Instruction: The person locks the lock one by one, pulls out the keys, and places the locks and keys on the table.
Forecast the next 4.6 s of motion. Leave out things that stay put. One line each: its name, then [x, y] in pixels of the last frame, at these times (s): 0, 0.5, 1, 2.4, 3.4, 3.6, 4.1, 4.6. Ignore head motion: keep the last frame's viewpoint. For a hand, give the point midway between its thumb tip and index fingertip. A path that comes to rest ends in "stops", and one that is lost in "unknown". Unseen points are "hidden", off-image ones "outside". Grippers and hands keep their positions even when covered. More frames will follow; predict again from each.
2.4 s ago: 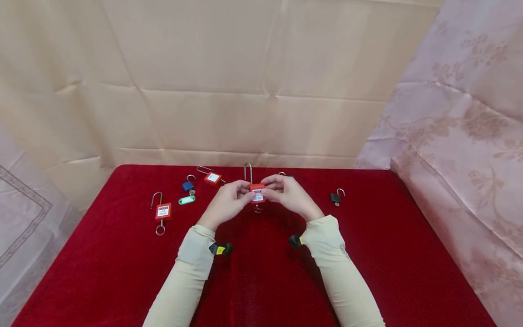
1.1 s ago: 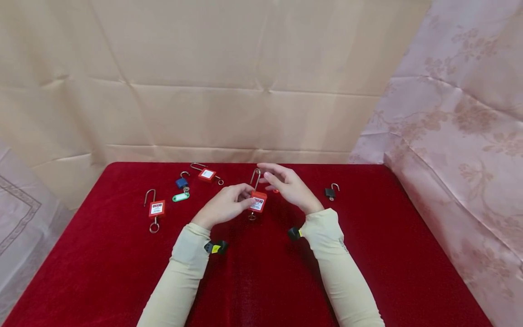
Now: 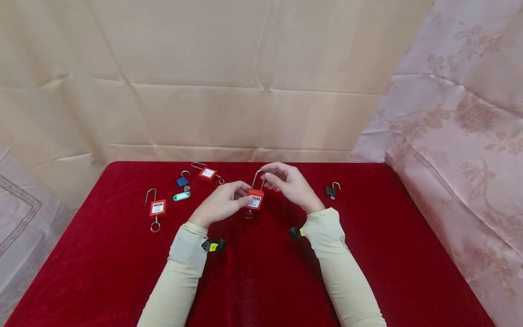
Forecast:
red padlock with white label: [255, 199] [254, 198] [255, 199] [251, 187] [255, 178] [258, 173] stops
silver key on a ring: [249, 213] [249, 212] [251, 212] [250, 201] [253, 192] [254, 187] stops
left hand: [253, 196] [253, 195] [254, 195] [248, 184] [252, 182] [255, 186] stops

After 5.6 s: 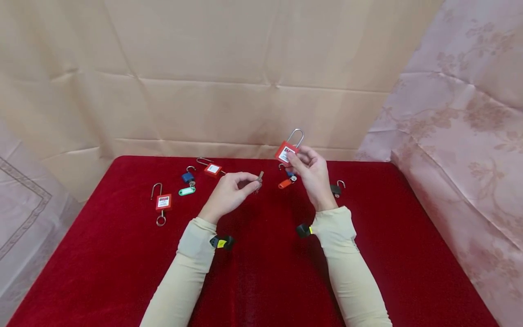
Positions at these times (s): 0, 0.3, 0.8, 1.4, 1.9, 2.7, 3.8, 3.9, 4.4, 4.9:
red padlock with white label: [287, 153] [280, 157] [266, 168] [260, 173] [259, 178] [254, 180] [242, 190] stops
silver key on a ring: [260, 180] [252, 189] [243, 203] [240, 212] stops
left hand: [261, 184] [254, 192] [242, 203] [239, 210] [242, 211] [243, 195] [239, 192] [239, 193] [239, 194] [201, 173]
right hand: [291, 151] [283, 155] [270, 165] [264, 170] [262, 174] [257, 176] [248, 187] [248, 187] [248, 187] [251, 181]

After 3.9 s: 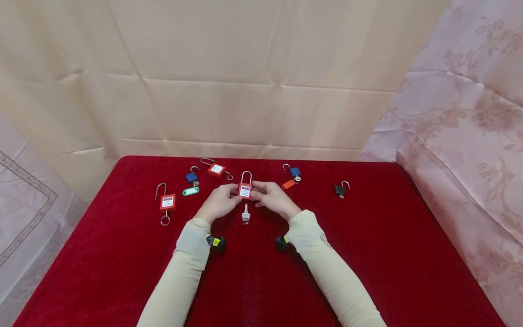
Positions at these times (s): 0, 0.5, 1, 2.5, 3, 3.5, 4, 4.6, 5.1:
small blue padlock: [191, 177] [191, 177] hidden [198, 179] [214, 172] [241, 175] [251, 182] stops
key with green tag: [192, 189] [192, 189] hidden [191, 195] [210, 189] [238, 192] [252, 203] [249, 201] [245, 200]
left hand: [243, 193] [242, 194] [204, 173] [200, 180] [218, 172] [245, 175] [255, 182] stops
right hand: [252, 187] [252, 188] [255, 181] [254, 184] [255, 182] [261, 171] stops

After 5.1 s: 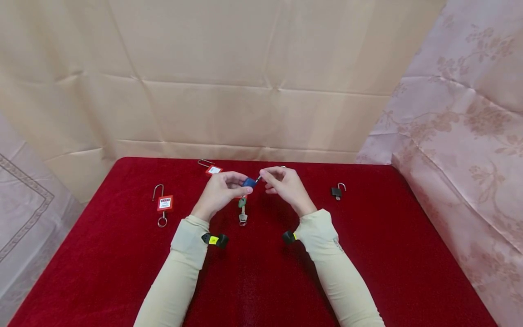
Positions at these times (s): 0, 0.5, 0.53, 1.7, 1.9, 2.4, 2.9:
left hand: [252, 185] [253, 186] [253, 186] [253, 180] [252, 177] [252, 175] [251, 173]

